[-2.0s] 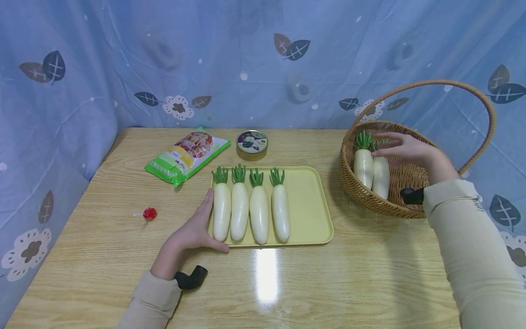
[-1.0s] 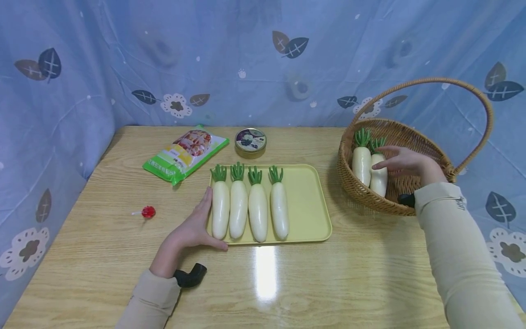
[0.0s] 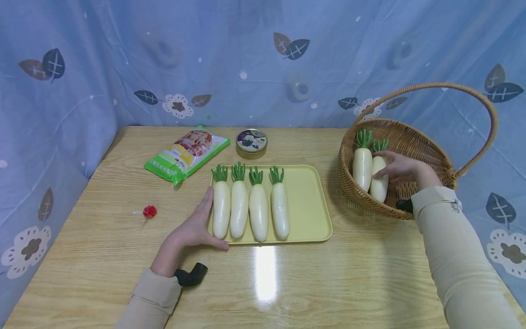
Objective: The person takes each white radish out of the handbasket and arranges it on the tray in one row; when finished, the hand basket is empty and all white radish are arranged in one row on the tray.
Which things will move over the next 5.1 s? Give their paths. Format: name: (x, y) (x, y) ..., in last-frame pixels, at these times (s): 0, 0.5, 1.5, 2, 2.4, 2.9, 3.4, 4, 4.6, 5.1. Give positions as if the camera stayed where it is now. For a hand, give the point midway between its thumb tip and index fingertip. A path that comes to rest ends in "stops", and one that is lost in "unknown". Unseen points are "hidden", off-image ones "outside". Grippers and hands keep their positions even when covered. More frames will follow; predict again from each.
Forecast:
white radish with green leaves: (379, 176) (380, 175) (387, 164) (394, 161) (395, 163) (389, 169) (382, 176) (368, 185) (350, 191) (337, 197)
right hand: (378, 164) (378, 163) (386, 148) (394, 144) (394, 143) (390, 147) (382, 155) (365, 164) (346, 171) (332, 176)

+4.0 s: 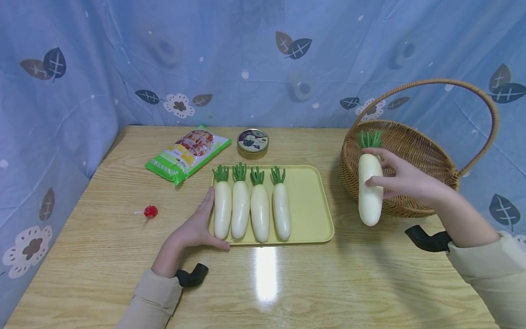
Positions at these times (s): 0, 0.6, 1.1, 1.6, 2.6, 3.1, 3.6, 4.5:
white radish with green leaves: (371, 186) (352, 192) (338, 198) (325, 203) (307, 207) (303, 209) (298, 210) (295, 211)
right hand: (368, 165) (348, 172) (334, 177) (321, 184) (303, 190) (299, 192) (294, 194) (291, 193)

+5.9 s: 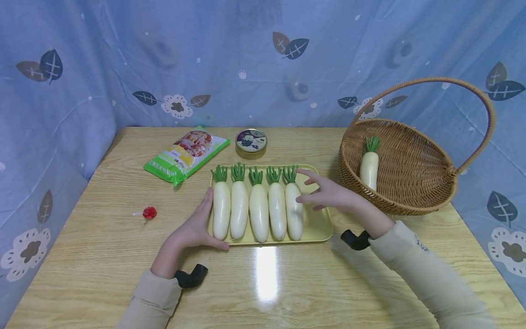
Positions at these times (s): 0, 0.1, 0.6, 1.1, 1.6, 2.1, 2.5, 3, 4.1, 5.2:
right hand: (299, 184) (301, 183) (314, 171) (343, 153) (364, 148) (370, 144) (371, 144) (371, 149) (367, 159) (373, 150)

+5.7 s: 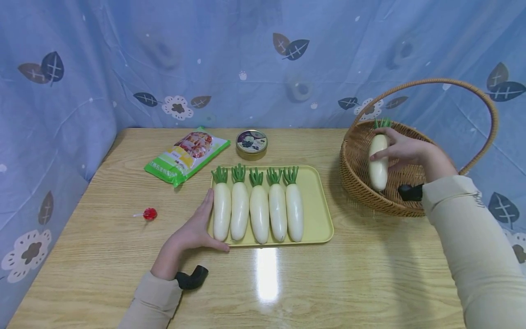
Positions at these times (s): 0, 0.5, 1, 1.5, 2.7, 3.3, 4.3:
white radish with green leaves: (378, 161) (381, 158) (385, 159) (383, 166) (366, 190) (342, 202) (317, 207)
right hand: (375, 143) (379, 138) (385, 137) (384, 143) (367, 168) (340, 181) (314, 191)

